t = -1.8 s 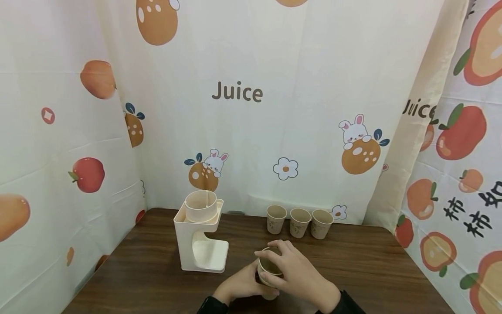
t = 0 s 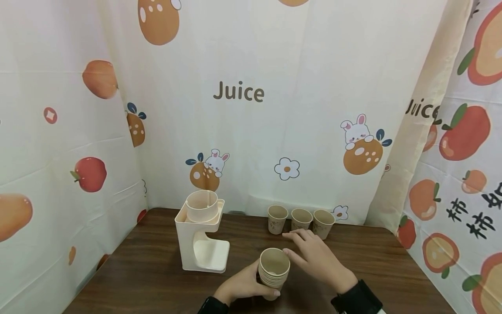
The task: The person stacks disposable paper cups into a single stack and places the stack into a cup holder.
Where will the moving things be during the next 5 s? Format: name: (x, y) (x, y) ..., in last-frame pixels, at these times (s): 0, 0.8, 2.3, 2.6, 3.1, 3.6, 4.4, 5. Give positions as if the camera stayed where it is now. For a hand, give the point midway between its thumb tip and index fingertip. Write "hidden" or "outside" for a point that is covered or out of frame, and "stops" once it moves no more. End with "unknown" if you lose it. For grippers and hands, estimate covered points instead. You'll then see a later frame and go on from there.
brown paper cup: (277, 220) (277, 220) (275, 220) (275, 220) (275, 221) (274, 224) (274, 227) (276, 231)
right hand: (284, 245) (280, 232) (268, 210) (269, 210) (270, 214) (268, 219) (267, 223) (267, 226)

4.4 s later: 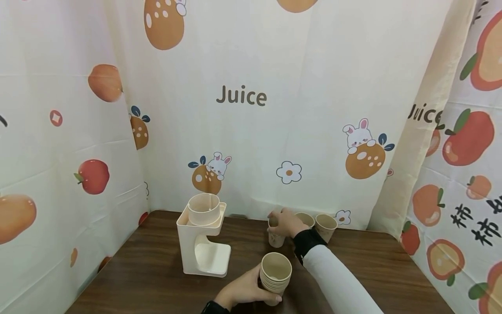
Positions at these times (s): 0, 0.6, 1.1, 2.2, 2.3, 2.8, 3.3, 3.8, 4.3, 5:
brown paper cup: (276, 231) (277, 235) (279, 237) (284, 235) (285, 235) (289, 236) (288, 243) (280, 253) (278, 258) (275, 265)
right hand: (269, 227) (269, 230) (270, 232) (276, 229) (276, 229) (279, 226) (277, 236) (269, 247) (266, 254) (264, 267)

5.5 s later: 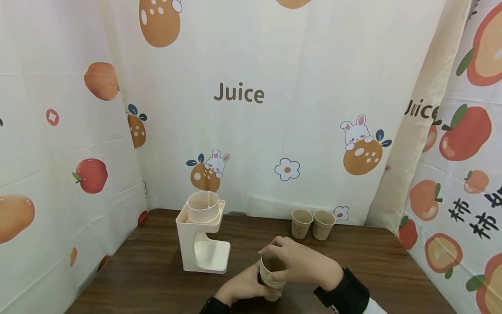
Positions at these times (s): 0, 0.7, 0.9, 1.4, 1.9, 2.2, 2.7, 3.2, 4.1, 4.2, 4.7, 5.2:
stack of brown paper cups: (272, 283) (273, 277) stops
brown paper cup: (300, 223) (300, 223) (300, 223) (300, 223) (300, 223) (298, 223) (299, 223) (298, 223) (297, 227) (296, 229) (297, 235) (297, 239)
right hand: (264, 270) (268, 259) (274, 248) (284, 237) (292, 226) (294, 219) (295, 215) (294, 214) (292, 221) (291, 222) (291, 231) (290, 237)

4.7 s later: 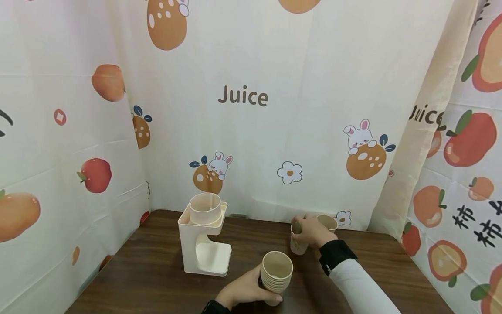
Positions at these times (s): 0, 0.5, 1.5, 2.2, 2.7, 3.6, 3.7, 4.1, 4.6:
brown paper cup: (299, 238) (299, 242) (297, 242) (298, 241) (298, 243) (286, 252) (285, 253) (281, 256) (279, 259)
right hand: (293, 234) (292, 240) (289, 239) (289, 237) (286, 240) (275, 248) (274, 248) (270, 251) (268, 256)

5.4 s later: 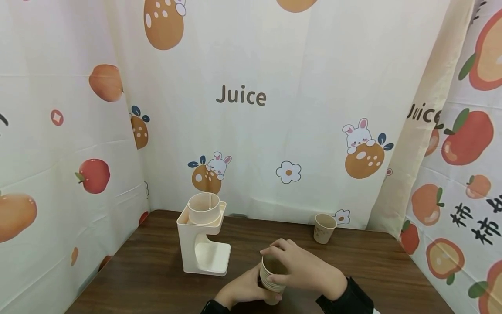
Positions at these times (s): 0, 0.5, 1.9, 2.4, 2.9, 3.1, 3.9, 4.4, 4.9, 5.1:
stack of brown paper cups: (272, 285) (273, 285) (275, 276) stops
brown paper cup: (324, 229) (324, 229) (324, 229) (324, 229) (323, 227) (322, 227) (322, 229) (321, 234) (321, 238) (319, 241)
right hand: (264, 270) (265, 270) (312, 236) (322, 228) (321, 221) (320, 221) (317, 223) (316, 229) (315, 233) (313, 234)

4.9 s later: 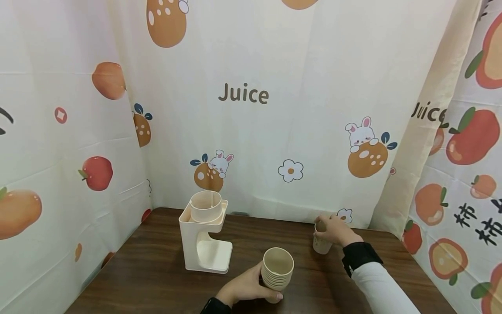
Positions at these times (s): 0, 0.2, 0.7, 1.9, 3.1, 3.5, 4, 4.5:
brown paper cup: (322, 237) (321, 239) (316, 242) (308, 242) (286, 249) (282, 251) (278, 260) (276, 264)
right hand: (317, 232) (315, 233) (309, 238) (298, 236) (275, 244) (271, 247) (266, 257) (265, 267)

